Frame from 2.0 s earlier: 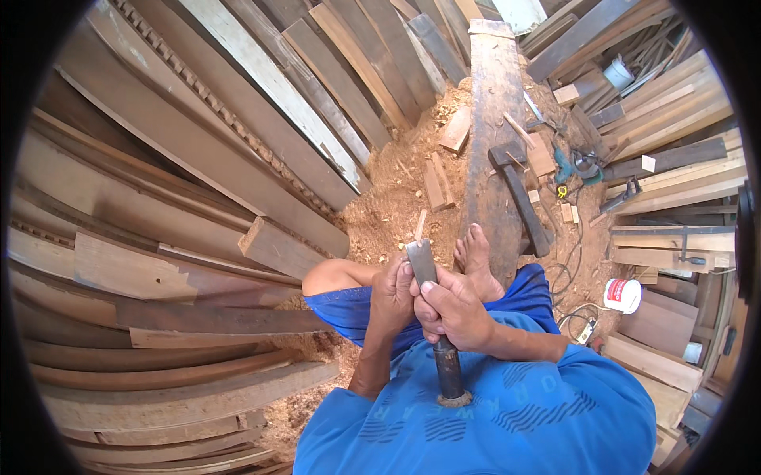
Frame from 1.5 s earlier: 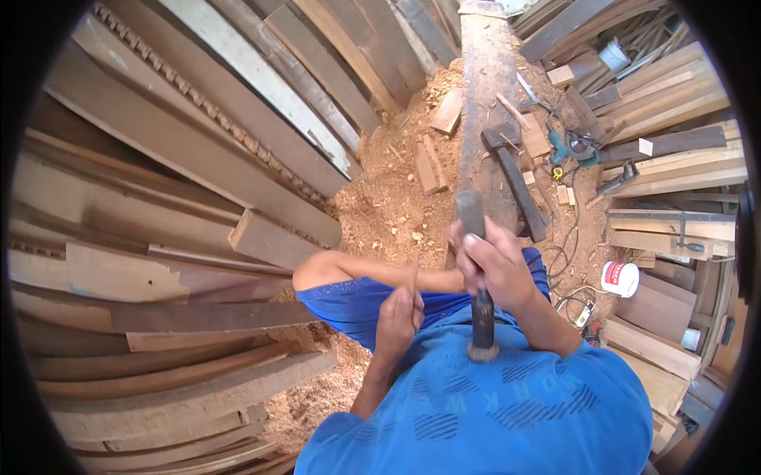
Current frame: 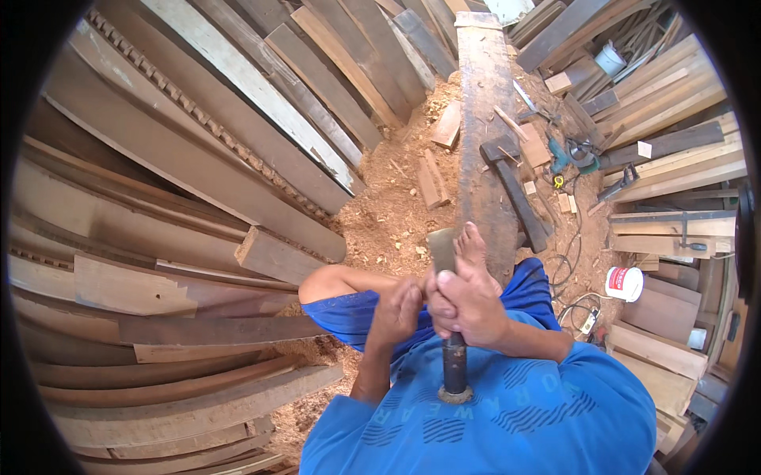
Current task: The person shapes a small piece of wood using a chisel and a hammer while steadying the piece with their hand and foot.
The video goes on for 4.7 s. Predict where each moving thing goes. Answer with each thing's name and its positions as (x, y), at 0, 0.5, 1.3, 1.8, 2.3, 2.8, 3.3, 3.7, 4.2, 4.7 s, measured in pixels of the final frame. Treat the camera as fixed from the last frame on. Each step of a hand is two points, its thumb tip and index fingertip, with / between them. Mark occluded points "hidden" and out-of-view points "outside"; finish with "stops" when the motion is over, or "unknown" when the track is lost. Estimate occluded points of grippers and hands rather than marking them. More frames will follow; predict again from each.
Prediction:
metal chisel with dark handle: (449, 316) (438, 322) (449, 322) (480, 253) (476, 248) (430, 322) (462, 307) (430, 329) (471, 283) (462, 272)
small thin wooden stick: (407, 233) (421, 234) (420, 269) (436, 271) (442, 264) (407, 221) (423, 277) (407, 228) (412, 277) (425, 256)
left hand: (409, 281)/(420, 289) (407, 270)/(420, 264) (420, 298)/(430, 305) (439, 285)/(436, 284) (426, 273)/(445, 288) (393, 237)/(415, 246) (416, 289)/(428, 305) (390, 243)/(408, 253) (403, 294)/(421, 311) (419, 263)/(436, 272)
right hand: (437, 277)/(429, 289) (425, 284)/(419, 296) (449, 281)/(443, 296) (455, 242)/(457, 239) (455, 235)/(453, 233) (416, 275)/(407, 283) (460, 267)/(451, 276) (412, 284)/(405, 295) (454, 253)/(446, 255) (455, 230)/(443, 232)

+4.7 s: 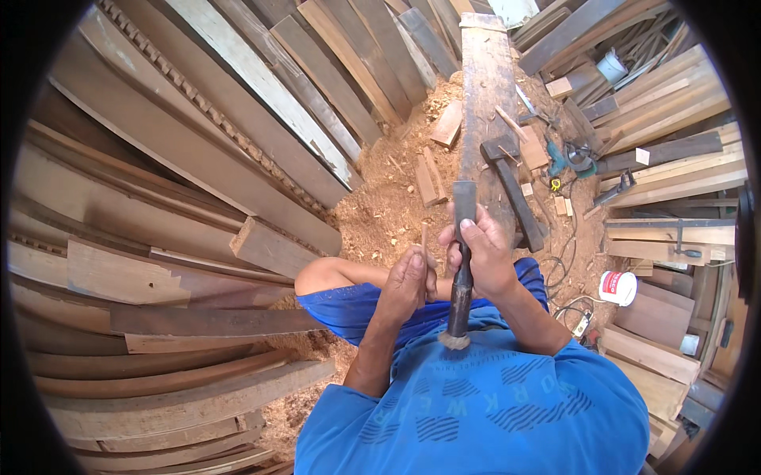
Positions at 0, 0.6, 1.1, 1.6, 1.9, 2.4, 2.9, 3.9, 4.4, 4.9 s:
metal chisel with dark handle: (463, 265) (466, 302) (436, 317) (489, 280) (470, 259) (453, 287) (482, 305) (476, 270) (468, 261) (436, 322)
small thin wooden stick: (424, 249) hidden hidden (406, 287) (437, 264) (418, 233) (425, 290) (414, 262) (422, 241) (418, 226)
left hand: (419, 256)/(435, 265) (416, 284)/(424, 289) (404, 252)/(416, 251) (410, 295)/(417, 299) (433, 273)/(441, 272) (413, 251)/(427, 251) (424, 305)/(427, 305) (410, 276)/(424, 278) (409, 252)/(431, 262) (402, 247)/(419, 249)
right hand: (457, 223)/(445, 224) (454, 275)/(444, 281) (421, 274)/(412, 283) (479, 249)/(471, 251) (442, 240)/(444, 243) (455, 231)/(442, 230) (485, 259)/(471, 261) (462, 238)/(458, 239) (460, 219)/(448, 224) (422, 276)/(412, 286)

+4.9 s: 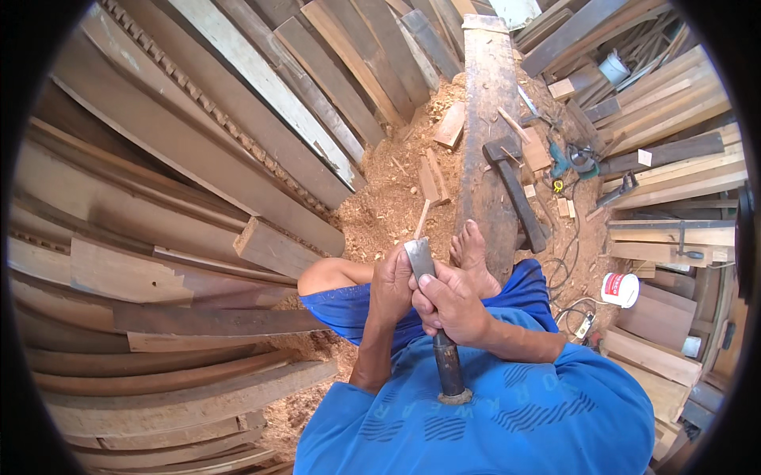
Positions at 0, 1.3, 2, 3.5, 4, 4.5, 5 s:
metal chisel with dark handle: (438, 322) (463, 310) (438, 319) (470, 267) (450, 283) (440, 318) (429, 317)
small thin wooden stick: (420, 227) hidden (424, 231) (432, 275) (411, 218) (409, 215) (406, 213)
left hand: (404, 247)/(421, 249) (424, 298)/(439, 307) (406, 258)/(428, 261) (414, 268)/(434, 290) (399, 231)/(421, 245) (413, 262)/(425, 278) (389, 236)/(409, 251)
right hand: (424, 276)/(414, 285) (462, 274)/(451, 282) (425, 282)/(416, 288) (448, 240)/(443, 243) (446, 230)/(435, 231) (439, 272)/(429, 280) (413, 267)/(407, 274)

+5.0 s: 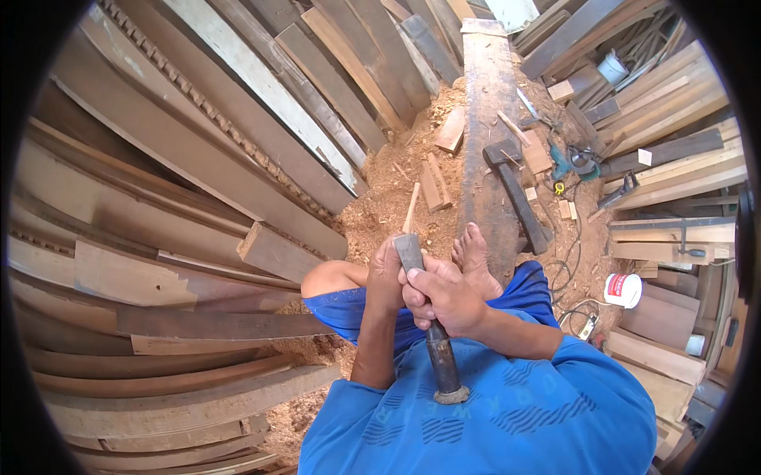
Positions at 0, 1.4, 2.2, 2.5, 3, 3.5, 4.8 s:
metal chisel with dark handle: (432, 318) (433, 315) (437, 308) (433, 326) (462, 299) (438, 325) (495, 291)
small thin wooden stick: (409, 216) (407, 212) (402, 213) (408, 225) (392, 240) (419, 230) (435, 300)
left hand: (392, 239)/(411, 253) (394, 235)/(417, 240) (386, 236)/(410, 247) (390, 240)/(411, 253) (386, 259)/(408, 273) (402, 256)/(419, 270) (427, 309)/(432, 325)
right hand: (416, 268)/(410, 276) (422, 264)/(411, 266) (427, 257)/(418, 259) (413, 283)/(407, 289) (457, 254)/(448, 256) (422, 282)/(415, 291) (500, 255)/(490, 259)

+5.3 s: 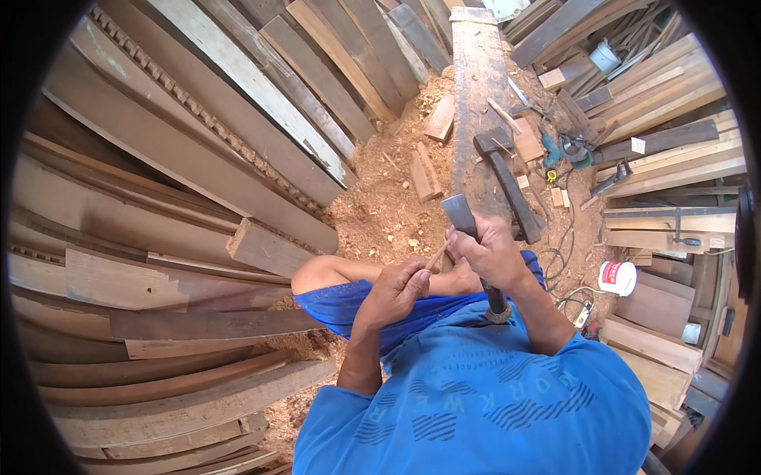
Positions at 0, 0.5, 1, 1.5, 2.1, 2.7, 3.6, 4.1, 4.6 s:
metal chisel with dark handle: (479, 259) (433, 314) (497, 280) (481, 260) (443, 303) (489, 287) (473, 268) (414, 317) (488, 281)
small thin wooden stick: (434, 259) (414, 222) (415, 291) (425, 263) (411, 235) (424, 293) (368, 219) (384, 223) (413, 298)
left hand: (427, 269)/(432, 275) (400, 247)/(415, 244) (411, 301)/(414, 304) (422, 269)/(419, 259) (403, 252)/(419, 257) (421, 306)/(427, 307) (369, 229)/(387, 221) (372, 236)/(394, 243) (407, 299)/(424, 318)
right hand: (455, 232)/(455, 242) (416, 264)/(406, 271) (495, 240)/(485, 248) (453, 239)/(458, 249) (435, 246)/(422, 251) (487, 243)/(475, 251) (464, 237)/(453, 232) (396, 275)/(387, 287) (480, 251)/(468, 251)

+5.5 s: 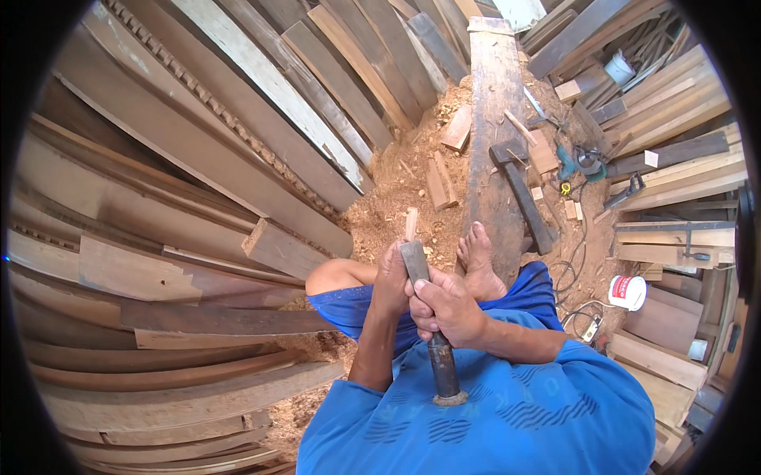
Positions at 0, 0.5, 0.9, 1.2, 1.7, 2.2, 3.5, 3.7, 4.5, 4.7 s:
metal chisel with dark handle: (433, 324) (472, 300) (438, 318) (493, 293) (435, 323) (464, 296) (431, 327) (441, 323) (459, 316) (449, 308)
small thin wooden stick: (410, 229) (404, 266) (415, 225) (418, 294) (413, 230) (411, 277) (402, 234) (409, 252) (388, 250) (384, 250)
left hand: (398, 241)/(420, 252) (394, 271)/(416, 288) (397, 242)/(419, 257) (408, 292)/(425, 311) (396, 241)/(419, 252) (408, 285)/(424, 299) (388, 246)/(412, 258) (410, 274)/(435, 281) (429, 296)/(440, 308) (380, 263)/(399, 279)
right hand: (418, 281)/(410, 290) (470, 257)/(461, 261) (423, 281)/(416, 288) (491, 253)/(482, 258) (418, 283)/(413, 291) (461, 263)/(452, 271) (412, 289)/(407, 298) (433, 286)/(425, 295) (453, 289)/(446, 297) (439, 265)/(433, 273)

